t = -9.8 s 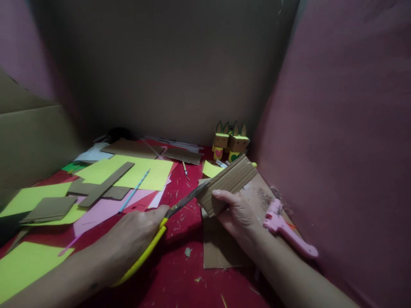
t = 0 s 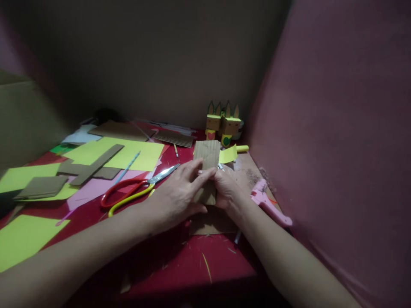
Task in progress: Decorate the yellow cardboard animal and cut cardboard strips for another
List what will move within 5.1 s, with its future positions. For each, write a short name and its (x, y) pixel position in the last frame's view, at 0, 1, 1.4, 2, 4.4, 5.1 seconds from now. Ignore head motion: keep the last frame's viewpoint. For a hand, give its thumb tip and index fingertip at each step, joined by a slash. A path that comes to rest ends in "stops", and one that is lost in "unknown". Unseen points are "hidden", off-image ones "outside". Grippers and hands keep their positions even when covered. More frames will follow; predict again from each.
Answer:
rectangular corrugated cardboard pieces: (206, 169) (209, 175) (209, 174) (209, 170) (162, 178) (162, 176)
left hand: (199, 207)/(213, 171) (201, 202)/(206, 181) (202, 197)/(210, 183) (204, 202)/(206, 185) (166, 156)/(171, 154) (166, 156)/(170, 151)
right hand: (196, 173)/(196, 170) (201, 165)/(197, 166) (197, 164)/(199, 169) (196, 166)/(197, 170) (166, 198)/(161, 204) (165, 198)/(162, 205)

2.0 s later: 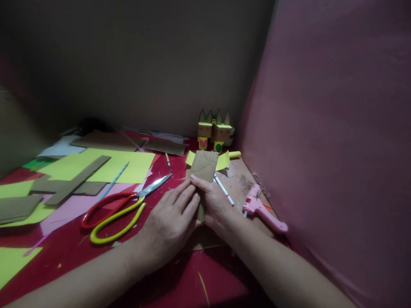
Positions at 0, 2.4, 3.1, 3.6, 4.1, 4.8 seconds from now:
rectangular corrugated cardboard pieces: (202, 180) (152, 191) (152, 189) (152, 188) (153, 193) (158, 192)
left hand: (198, 213)/(200, 196) (157, 166)/(163, 165) (157, 167)/(161, 162) (157, 165)/(162, 161) (160, 167)/(166, 166) (168, 180)/(173, 175)
right hand: (189, 176)/(190, 180) (156, 214)/(151, 220) (156, 214)/(152, 221) (155, 232)/(150, 219) (154, 213)/(154, 218) (154, 223)/(161, 223)

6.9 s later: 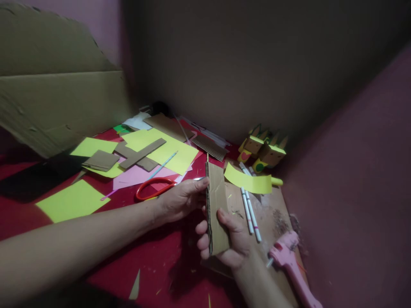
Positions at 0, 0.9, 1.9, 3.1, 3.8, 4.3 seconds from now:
rectangular corrugated cardboard pieces: (217, 210) (217, 206) (207, 206) (208, 262) (206, 287) (210, 292)
left hand: (213, 179)/(219, 194) (217, 201)/(220, 192) (206, 192)/(209, 186) (184, 243)/(205, 240) (184, 240)/(198, 245) (184, 253)/(201, 256)
right hand: (221, 211)/(203, 215) (214, 208)/(202, 217) (199, 230)/(199, 230) (230, 234)/(204, 233) (205, 259)/(186, 241) (207, 260)/(186, 246)

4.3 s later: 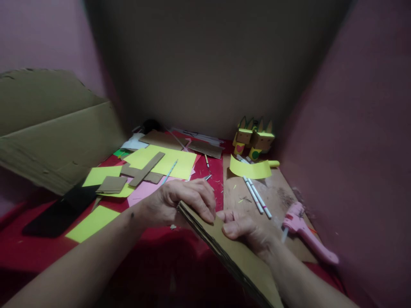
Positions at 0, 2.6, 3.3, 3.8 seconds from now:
rectangular corrugated cardboard pieces: (232, 254) (227, 191) (230, 196) (231, 195)
left hand: (205, 229)/(218, 227) (211, 189)/(212, 180) (208, 174)/(218, 190) (211, 212)/(225, 194)
right hand: (225, 234)/(206, 232) (262, 189)/(266, 184) (244, 194)/(247, 188) (243, 196)/(249, 189)

